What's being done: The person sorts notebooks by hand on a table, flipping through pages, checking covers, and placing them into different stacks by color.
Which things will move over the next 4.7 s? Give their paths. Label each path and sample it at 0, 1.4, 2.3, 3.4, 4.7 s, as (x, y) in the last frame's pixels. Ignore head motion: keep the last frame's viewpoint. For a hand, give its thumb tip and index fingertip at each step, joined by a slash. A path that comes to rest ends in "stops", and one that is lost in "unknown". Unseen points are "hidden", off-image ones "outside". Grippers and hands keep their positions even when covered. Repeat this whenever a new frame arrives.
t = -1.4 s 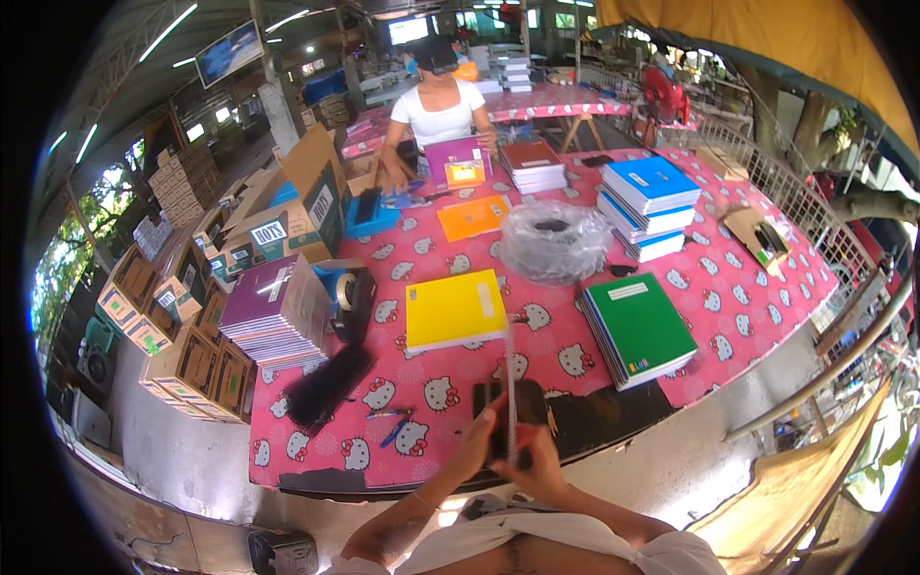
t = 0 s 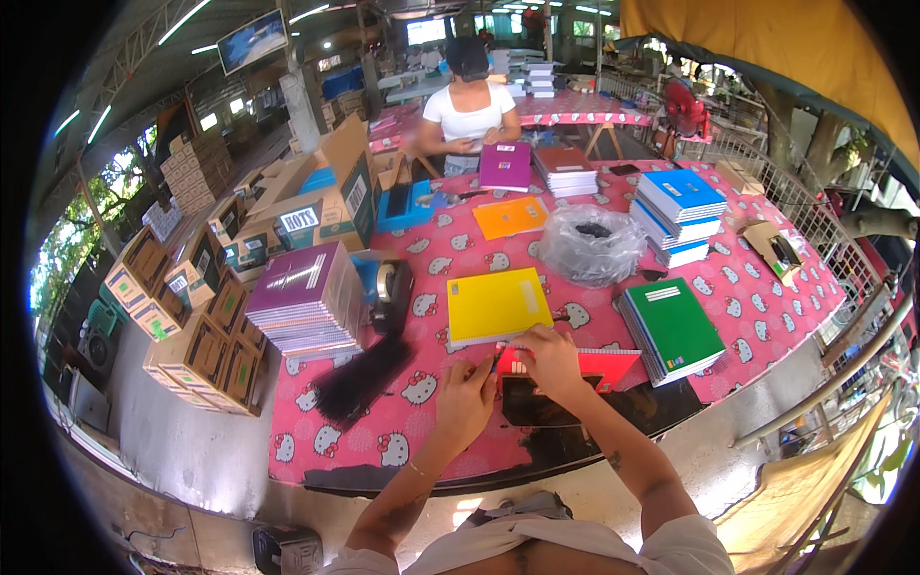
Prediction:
red spiral notebook: (578, 368) (658, 267) (669, 323) stops
yellow spiral notebook: (497, 303) (497, 303) (497, 303) (500, 299) (506, 273)
blue-handled pliers: (492, 362) hidden (435, 420) stops
black slotted notebook stand: (546, 402) (546, 402) (546, 402) (546, 389) (592, 412)
left hand: (491, 374)/(489, 357) (616, 259)/(609, 243) (626, 306)/(612, 291) (504, 336)/(503, 330) (494, 279)/(501, 265)
right hand: (519, 353)/(516, 344) (699, 354)/(706, 336) (732, 356)/(731, 346) (572, 392)/(572, 361) (546, 294)/(560, 268)

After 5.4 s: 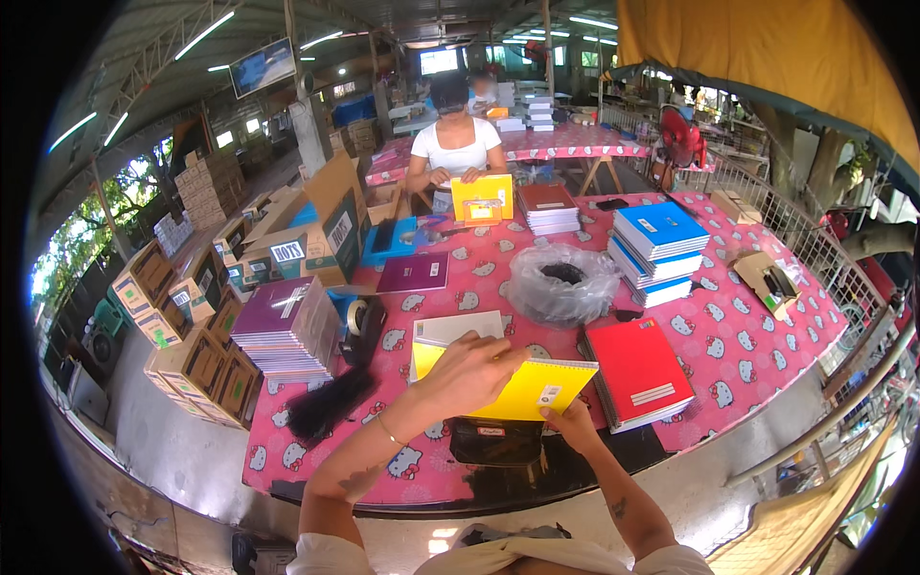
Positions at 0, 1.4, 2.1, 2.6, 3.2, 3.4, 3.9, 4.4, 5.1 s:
yellow spiral notebook: (510, 385) (519, 427) (505, 418) (520, 413) (521, 414) (523, 413) (524, 413) (524, 415) (505, 414)
thin black spiral coil: hidden hidden hidden (399, 426) (403, 406) (402, 406) (412, 404) (411, 401) (426, 394)
left hand: (508, 369)/(524, 351) (349, 415)/(347, 409) (361, 409)/(359, 396) (431, 418)/(430, 407) (430, 412)/(424, 406) (432, 409)/(427, 403) (443, 410)/(442, 399) (445, 406)/(444, 394) (473, 442)/(445, 405)
right hand: (541, 410)/(540, 398) (553, 438)/(558, 419) (483, 438)/(477, 406) (461, 399)/(455, 394) (456, 402)/(452, 397) (456, 405)/(447, 398) (459, 405)/(456, 401) (468, 413)/(461, 399) (484, 405)/(474, 395)

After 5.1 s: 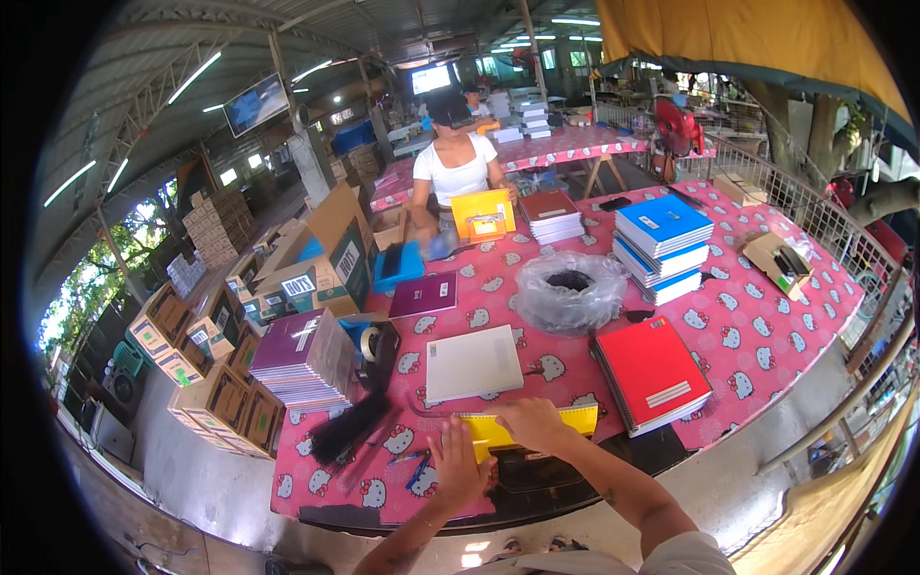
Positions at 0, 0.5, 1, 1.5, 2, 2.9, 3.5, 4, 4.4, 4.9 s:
yellow spiral notebook: (520, 428) (524, 424) (527, 425) (525, 425) (535, 427) (511, 430) (486, 426) (481, 427) (488, 425) (504, 434)
black slotted notebook stand: (535, 469) (535, 469) (535, 469) (535, 469) (535, 469) (535, 469) (535, 469) (535, 469) (535, 469) (514, 460)
thin black spiral coil: (443, 414) (469, 411) (479, 410) (474, 410) (479, 419) (474, 409) (462, 406) (459, 410) (483, 407) (509, 421)
left hand: (493, 457)/(462, 424) (510, 463)/(490, 428) (519, 444)/(502, 402) (526, 437)/(505, 397) (528, 416)/(521, 412) (530, 445)/(518, 406) (539, 449)/(526, 398) (536, 478)/(528, 435) (562, 456)/(556, 407) (494, 477)/(491, 450)
right hand: (500, 421)/(489, 412) (534, 421)/(524, 409) (534, 420)/(525, 408) (532, 429)/(522, 400) (563, 423)/(556, 411) (549, 433)/(548, 423) (539, 444)/(540, 434) (538, 447)/(537, 436) (544, 452)/(543, 445) (514, 483)/(538, 458)

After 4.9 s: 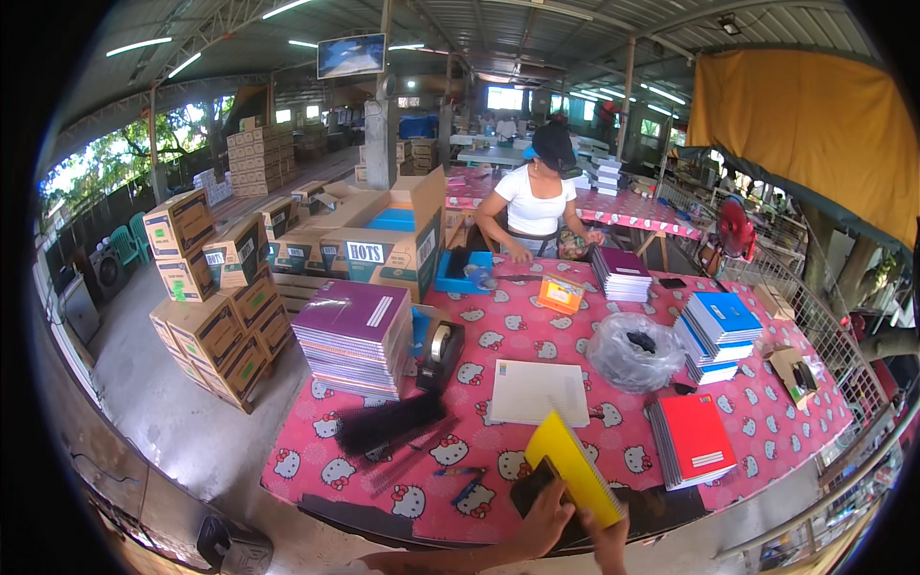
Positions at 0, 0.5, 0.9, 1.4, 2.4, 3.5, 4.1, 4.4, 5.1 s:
yellow spiral notebook: (575, 467) (588, 479) (592, 482) (593, 484) (727, 343) (758, 395) (704, 438) stops
blue-handled pliers: (463, 482) (466, 482) (500, 481) (515, 459) hidden (461, 483) stops
thin black spiral coil: (586, 456) (600, 460) (606, 474) (605, 475) (678, 304) (771, 370) (720, 432) (717, 428) hidden
left hand: (574, 507)/(565, 481) (470, 494)/(462, 466) (489, 467)/(504, 469) (513, 456)/(520, 448) (668, 345)/(666, 332) (742, 357)/(743, 331) (684, 413)/(680, 394) (683, 406)/(679, 390) (529, 429)/(536, 413)
right hand: (581, 514)/(600, 495) (527, 493)/(524, 475) (550, 448)/(556, 444) (548, 450)/(554, 445) (740, 469)/(745, 458) (745, 435)/(738, 429) (706, 474)/(694, 488) (707, 470)/(696, 482) (578, 507)/(580, 485)

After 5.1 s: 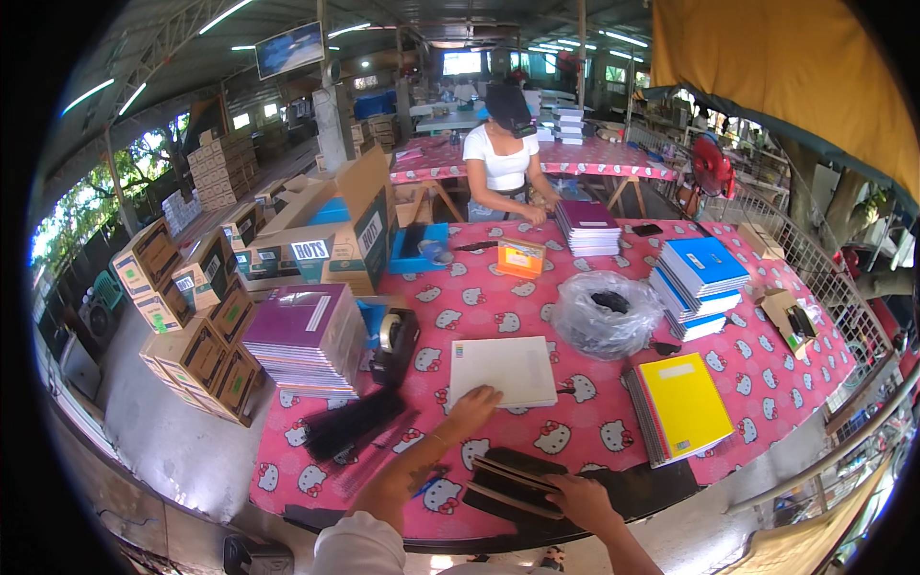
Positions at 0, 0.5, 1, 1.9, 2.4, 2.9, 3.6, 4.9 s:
white spiral notebook: (502, 372) (515, 384) (552, 462) (521, 498) (509, 503) (509, 503) (535, 472) (534, 468)
thin black spiral coil: hidden hidden hidden hidden hidden (397, 420) (411, 458) (416, 445)
left hand: (497, 411)/(501, 394) (509, 375)/(517, 362) (538, 447)/(551, 430) (489, 480)/(477, 450) (393, 432)/(389, 424) (398, 429)/(396, 413) (426, 469)/(426, 455) (450, 460)/(454, 444)
right hand: (548, 498)/(548, 474) (569, 473)/(600, 433) (588, 479)/(591, 469) (560, 488)/(574, 461) (605, 483)/(614, 449) unknown

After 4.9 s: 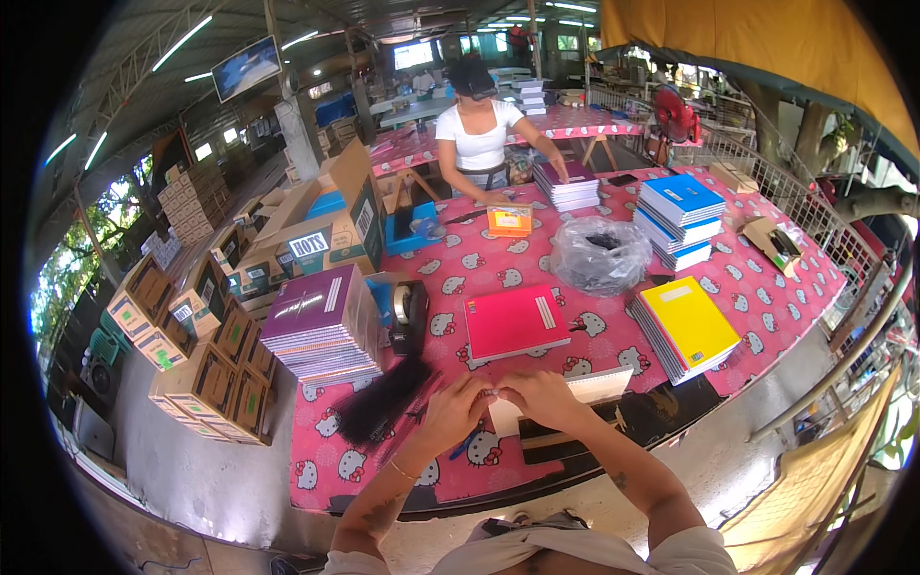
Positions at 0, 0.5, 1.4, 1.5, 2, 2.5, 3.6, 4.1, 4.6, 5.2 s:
white spiral notebook: (568, 394) (555, 397) (559, 393) (551, 393) (547, 393) (548, 397) (553, 395) (552, 389) (544, 391) (539, 388)
thin black spiral coil: (453, 395) (454, 395) (476, 385) (481, 384) (497, 377) (506, 382) (529, 380) (535, 373) (535, 375) (546, 367)
left hand: (488, 402)/(488, 386) (499, 393)/(494, 385) (519, 401)/(502, 371) (526, 421)/(502, 386) (528, 408)/(504, 369) (527, 385)/(499, 350) (569, 416)/(552, 382) (572, 382)/(552, 339) (591, 394)/(576, 350) (617, 412)/(607, 364)
right hand: (501, 394)/(503, 388) (535, 391)/(530, 385) (532, 386)/(531, 384) (529, 387)/(528, 384) (563, 388)/(560, 375) (557, 390)/(553, 377) (583, 395)/(574, 382) (582, 392)/(575, 378) (581, 393)/(573, 378) (589, 391)/(583, 377)

